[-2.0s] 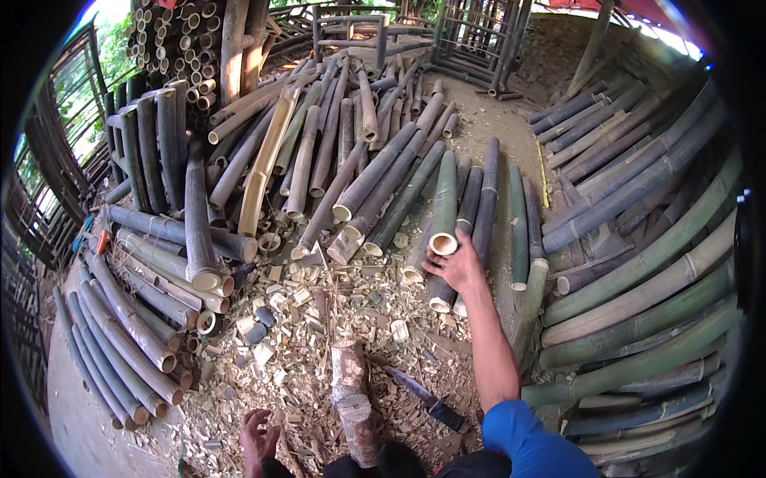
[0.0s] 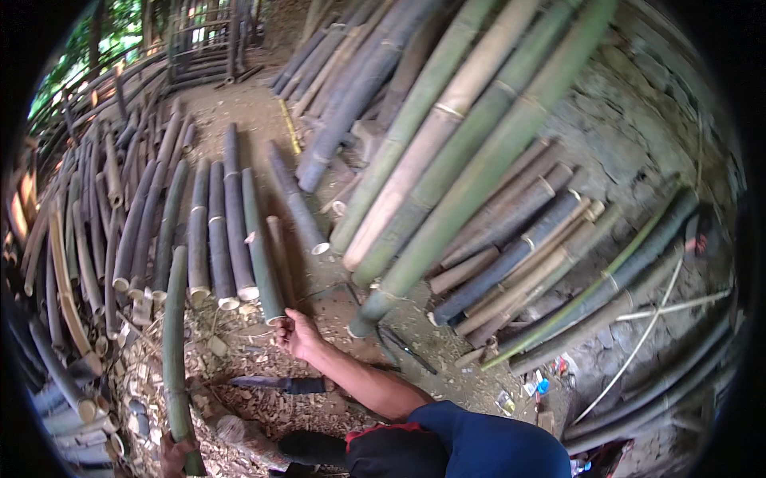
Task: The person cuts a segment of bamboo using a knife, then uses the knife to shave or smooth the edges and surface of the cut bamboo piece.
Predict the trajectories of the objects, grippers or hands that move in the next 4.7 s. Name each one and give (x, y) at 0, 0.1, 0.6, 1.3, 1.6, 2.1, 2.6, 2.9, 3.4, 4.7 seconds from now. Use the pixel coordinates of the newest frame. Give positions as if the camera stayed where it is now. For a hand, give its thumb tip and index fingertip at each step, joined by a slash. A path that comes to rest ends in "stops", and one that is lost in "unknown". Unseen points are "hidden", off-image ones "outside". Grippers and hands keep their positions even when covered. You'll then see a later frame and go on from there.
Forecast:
green bamboo segment: (176, 358) (166, 347) (193, 412) (211, 454) outside outside outside stops
large knife with black handle: (278, 384) (278, 384) (278, 384) (278, 384) (278, 384) (270, 373) (225, 403) (222, 416) (242, 429) (215, 440)
dark green bamboo segment: (259, 245) (265, 229) (261, 243) (253, 243) (259, 249) stops
left hand: (187, 445)/(181, 435) (187, 456)/(173, 445) outside/(173, 463) outside outside/(184, 473) outside/(202, 466) outside/(203, 470) outside/(202, 471) outside/(206, 476) outside/(202, 475)
right hand: (284, 308)/(281, 321) (293, 302)/(289, 314) (281, 302)/(279, 314) (285, 302)/(282, 314) (289, 340)/(290, 339) (303, 380)/(294, 361) (272, 403)/(257, 383) (271, 412)/(255, 392) (265, 414)/(255, 399) (259, 424)/(249, 407)

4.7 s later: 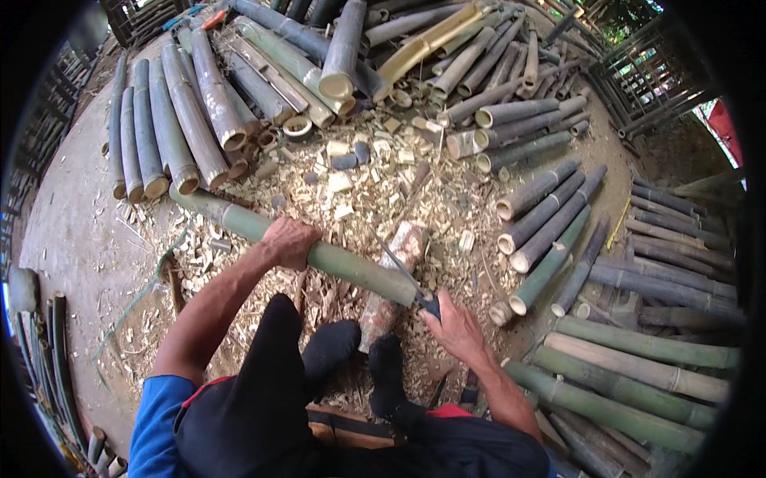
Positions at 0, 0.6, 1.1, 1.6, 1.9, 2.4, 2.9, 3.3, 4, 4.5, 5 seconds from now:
large knife with black handle: (410, 281) (429, 284) (427, 300) (404, 268) (435, 299) (406, 268) (407, 263) (408, 261) (414, 281) (403, 258) (408, 253)
right hand: (427, 316)/(442, 303) (427, 315)/(442, 304) (429, 304)/(443, 295) (427, 301)/(441, 285) (433, 306)/(448, 294) (429, 301)/(444, 290) (425, 306)/(444, 287) (427, 304)/(443, 290) (429, 307)/(443, 298) (426, 301)/(440, 287) (428, 308)/(446, 290)

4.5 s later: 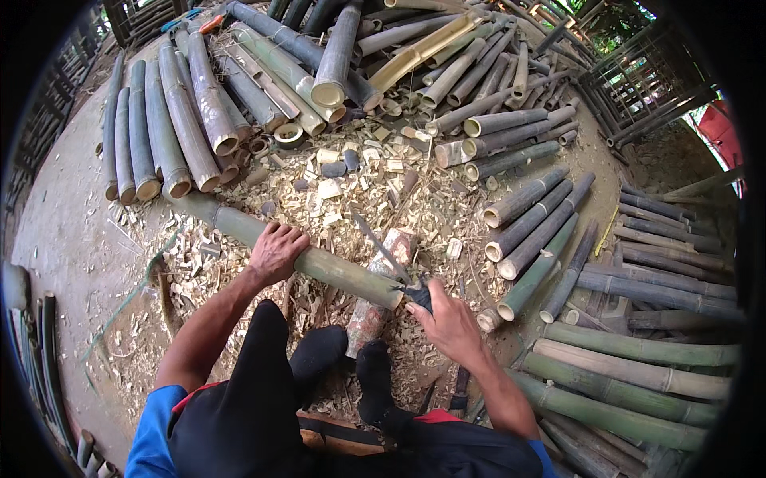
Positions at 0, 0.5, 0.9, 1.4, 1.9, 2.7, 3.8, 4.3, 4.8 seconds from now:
large knife with black handle: (393, 263) (398, 258) (395, 257) (415, 286) (417, 290) (415, 293) (395, 257) (409, 272) (420, 303)
left hand: (297, 257)/(306, 241) (295, 273)/(309, 248) (295, 270)/(306, 255) (297, 269)/(308, 253) (303, 265)/(311, 248) (304, 266)/(314, 247) (296, 269)/(305, 251) (299, 267)/(307, 251) (304, 262)/(312, 245)
right hand: (415, 307)/(430, 293) (417, 313)/(436, 295) (417, 316)/(436, 302) (415, 317)/(432, 300) (424, 317)/(440, 307) (422, 315)/(438, 306) (419, 316)/(438, 302) (419, 315)/(435, 305) (425, 320)/(439, 308)

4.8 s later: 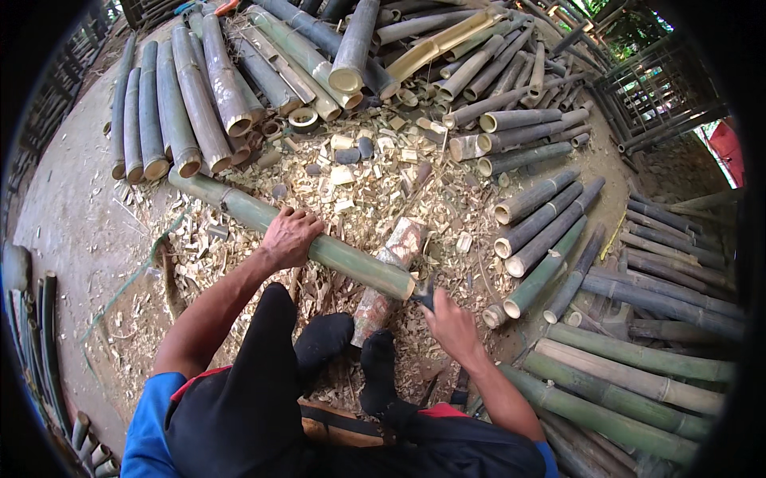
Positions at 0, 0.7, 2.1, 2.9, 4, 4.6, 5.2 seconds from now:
large knife with black handle: (424, 294) (403, 237) (413, 247) (404, 247) (419, 289) (404, 259) (409, 250)
left hand: (308, 248)/(317, 232) (302, 252)/(310, 230) (299, 263)/(310, 238) (302, 251)/(308, 233) (307, 246)/(314, 228) (299, 259)/(303, 239) (299, 253)/(304, 236)
right hand: (428, 311)/(442, 300) (425, 301)/(442, 286) (430, 311)/(449, 299) (425, 302)/(442, 290) (426, 305)/(444, 300) (429, 294)/(444, 285) (425, 310)/(441, 302)

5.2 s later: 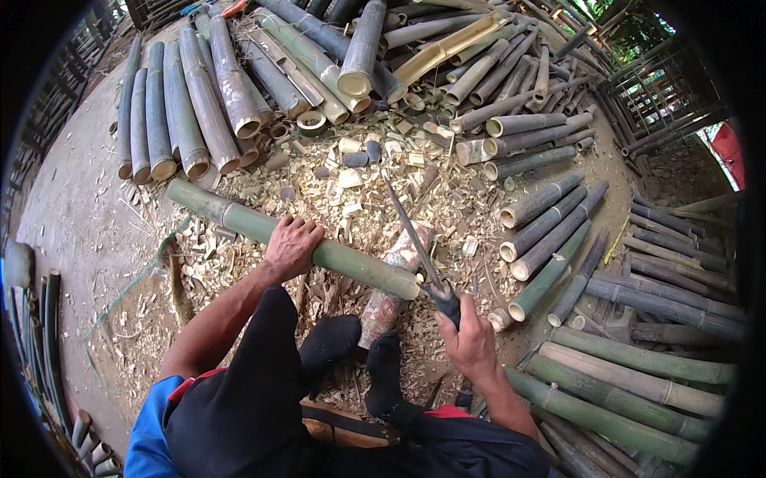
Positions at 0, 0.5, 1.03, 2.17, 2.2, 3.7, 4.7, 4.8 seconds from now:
large knife with black handle: (423, 255) (454, 280) (451, 300) (464, 259) (466, 271) (418, 285) (418, 276) (410, 262)
left hand: (311, 254)/(317, 237) (279, 246)/(255, 230) (235, 219)/(238, 217) (293, 259)/(308, 246) (293, 260)/(308, 246) (309, 261)/(311, 244) (306, 257)/(314, 237) (306, 254)/(313, 237)
right hand: (437, 313)/(452, 307) (466, 312)/(450, 306) (459, 327)/(451, 317) (466, 285)/(473, 274) (466, 283)/(473, 272) (427, 317)/(441, 300) (429, 313)/(443, 300) (426, 308)/(442, 295)

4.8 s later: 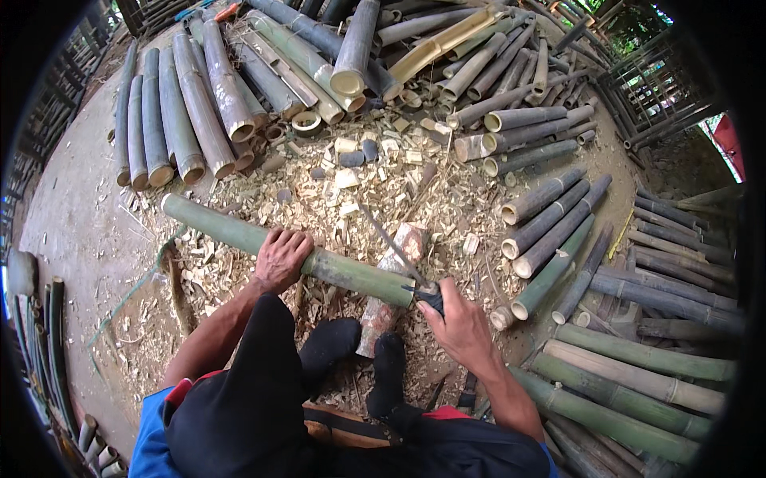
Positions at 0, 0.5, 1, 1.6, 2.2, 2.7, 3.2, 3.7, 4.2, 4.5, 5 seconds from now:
large knife with black handle: (406, 262) (406, 255) (423, 276) (418, 276) (411, 256) (428, 289) (423, 283) (413, 270) (411, 249) (411, 271) (404, 267)
left hand: (301, 256)/(308, 239) (295, 277)/(305, 246) (303, 263)/(310, 243) (307, 260)/(310, 240) (304, 257)/(310, 238) (306, 249)/(310, 232) (301, 264)/(302, 245) (304, 259)/(303, 240) (300, 258)/(303, 240) (298, 262)/(304, 237) (299, 269)/(300, 246)

